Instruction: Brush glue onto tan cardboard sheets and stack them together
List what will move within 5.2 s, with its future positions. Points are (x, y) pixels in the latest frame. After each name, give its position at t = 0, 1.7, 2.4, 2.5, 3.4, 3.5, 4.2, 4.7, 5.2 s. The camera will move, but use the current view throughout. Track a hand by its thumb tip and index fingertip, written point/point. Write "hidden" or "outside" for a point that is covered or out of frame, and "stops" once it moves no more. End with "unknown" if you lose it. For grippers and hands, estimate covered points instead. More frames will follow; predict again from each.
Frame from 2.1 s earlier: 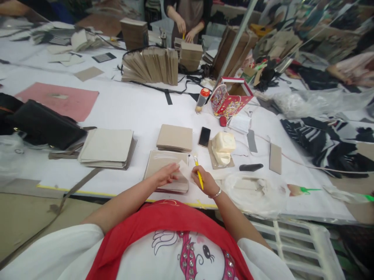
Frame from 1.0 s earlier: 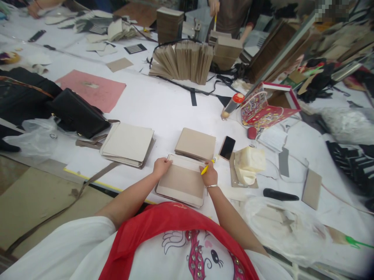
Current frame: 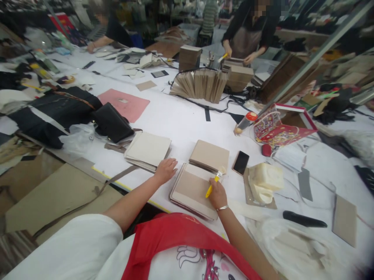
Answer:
yellow-handled glue brush: (213, 185) (275, 206) (293, 219) (279, 204) (219, 141) (227, 143) (240, 166) (227, 145) (265, 175)
tan cardboard sheet: (210, 156) (210, 156) (210, 156) (210, 156) (210, 156) (210, 156) (210, 156) (208, 155) (216, 141)
off-white panel: (148, 149) (197, 190) stops
left hand: (175, 170)/(176, 162) (202, 217)/(210, 206) (213, 177)/(212, 170) (214, 171)/(213, 165) (214, 170)/(211, 166) (214, 169)/(211, 166) (210, 162)/(211, 163) (209, 163)/(210, 164) (209, 151)/(208, 150)
right hand: (213, 188)/(208, 180) (275, 202)/(274, 200) (283, 208)/(278, 208) unknown

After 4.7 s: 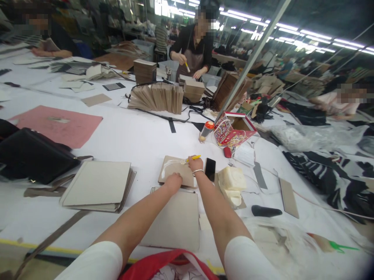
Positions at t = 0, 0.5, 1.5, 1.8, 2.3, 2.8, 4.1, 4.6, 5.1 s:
yellow-handled glue brush: (192, 159) (229, 188) (214, 227) (205, 224) (203, 221) (202, 219) (205, 220) (201, 212) (183, 195)
tan cardboard sheet: (177, 171) (179, 158) (176, 217) (172, 216) (172, 213) (171, 213) (170, 216) stops
left hand: (178, 182)/(179, 181) (172, 174)/(172, 172) (148, 225)/(149, 226) (144, 225)/(144, 230) (146, 220)/(144, 226) (147, 220)/(144, 225) (134, 216)/(131, 214) (131, 220)/(133, 206) (158, 239)/(161, 223)
right hand: (189, 156)/(189, 158) (223, 182)/(220, 176) (203, 228)/(207, 223) (197, 224)/(200, 221) (196, 220)/(198, 217) (196, 220)/(198, 216) (198, 220)/(203, 216) (195, 211)/(198, 202) (178, 194)/(178, 196)

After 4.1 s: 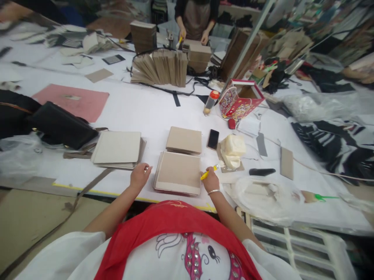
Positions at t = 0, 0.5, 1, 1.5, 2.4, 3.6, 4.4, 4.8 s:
yellow-handled glue brush: (209, 173) (205, 164) (190, 154) (221, 181) (211, 190) (202, 161) (202, 157) (209, 160)
thin white strip: hidden hidden (219, 178) (219, 178) (217, 181) (182, 157) stops
left hand: (152, 167)/(149, 167) (150, 169)/(150, 160) (171, 183)/(173, 174) (173, 182)/(174, 174) (170, 186)/(174, 174) (169, 156)/(166, 160) (168, 156)/(165, 160) (127, 164)/(125, 153)
right hand: (203, 173)/(207, 171) (200, 162)/(203, 158) (186, 153)/(186, 154) (217, 178)/(217, 175) (211, 190)/(208, 186) (197, 160)/(200, 158) (196, 159)/(199, 156) (201, 160)/(205, 157)

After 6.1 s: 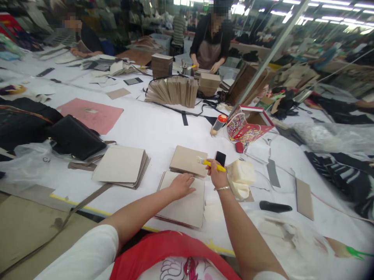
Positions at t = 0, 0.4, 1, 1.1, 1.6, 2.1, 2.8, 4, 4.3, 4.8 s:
yellow-handled glue brush: (213, 165) (188, 148) (216, 162) (216, 170) (230, 188) (231, 193) (230, 189) (213, 206) (209, 202) (206, 201)
tan cardboard sheet: (189, 160) (189, 160) (189, 160) (189, 160) (188, 160) (188, 161) (191, 160) (181, 196) stops
left hand: (194, 190)/(193, 180) (197, 175)/(192, 170) (193, 173)/(194, 167) (193, 171)/(194, 167) (190, 170)/(189, 169) (189, 174)/(193, 168) (194, 165)/(194, 165) (159, 195)/(158, 196) stops
right hand: (213, 161)/(207, 161) (183, 148)/(184, 150) (215, 159)/(212, 162) (213, 168)/(212, 170) (228, 183)/(226, 178) (228, 190)/(226, 185) (227, 186)/(224, 183) (207, 204)/(209, 202) (202, 202)/(204, 200) (202, 200)/(203, 198)

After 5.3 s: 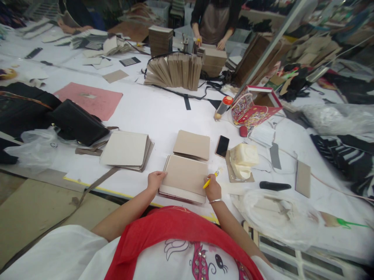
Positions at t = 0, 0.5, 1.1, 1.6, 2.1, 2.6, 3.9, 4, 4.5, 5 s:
yellow-handled glue brush: (210, 180) (211, 180) (219, 173) (187, 160) (237, 187) (215, 201) (248, 197) (250, 197) (272, 199) (274, 176)
thin white strip: hidden hidden hidden (227, 191) (227, 191) (227, 190) (230, 204) (230, 201) (242, 195) (240, 185)
left hand: (167, 173)/(166, 175) (168, 174)/(166, 176) (169, 172)/(169, 167) (184, 187)/(186, 179) (184, 187)/(185, 179) (184, 188)/(185, 180) (226, 194)/(229, 192) (225, 191)/(229, 188) (223, 184)/(221, 177) (232, 198)/(229, 197)
right hand: (207, 179)/(208, 178) (208, 180)/(209, 178) (211, 170)/(218, 167) (184, 157)/(183, 158) (231, 182)/(230, 179) (215, 201)/(212, 198) (238, 192)/(244, 190) (239, 192)/(244, 190) (257, 194)/(264, 190) (253, 172)/(263, 172)

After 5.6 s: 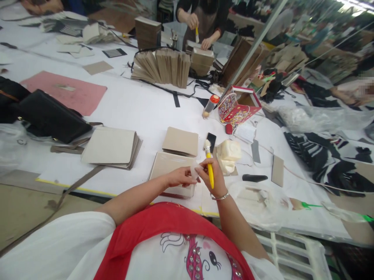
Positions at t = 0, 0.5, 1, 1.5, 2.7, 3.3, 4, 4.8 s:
yellow-handled glue brush: (209, 165) (204, 163) (197, 161) (195, 161) (189, 164) (211, 168) (215, 150) (185, 126)
off-white panel: (109, 145) (109, 145) (109, 145) (109, 145) (109, 145) (168, 172) (174, 174) (178, 172)
thin white strip: (195, 172) (176, 161) (174, 157) (175, 157) (173, 157) hidden hidden hidden
left hand: (196, 181)/(200, 175) (164, 162)/(161, 163) (161, 155)/(158, 158) (162, 155)/(158, 159) (117, 165)/(117, 154) (177, 193)/(178, 193) (190, 180)/(187, 174) (189, 151)/(187, 149)
right hand: (199, 169)/(204, 165) (194, 163)/(200, 161) (190, 162)/(193, 160) (191, 161)/(192, 159) (186, 167)/(185, 160) (205, 165)/(208, 163) (213, 142)/(207, 143) (183, 124)/(182, 127)

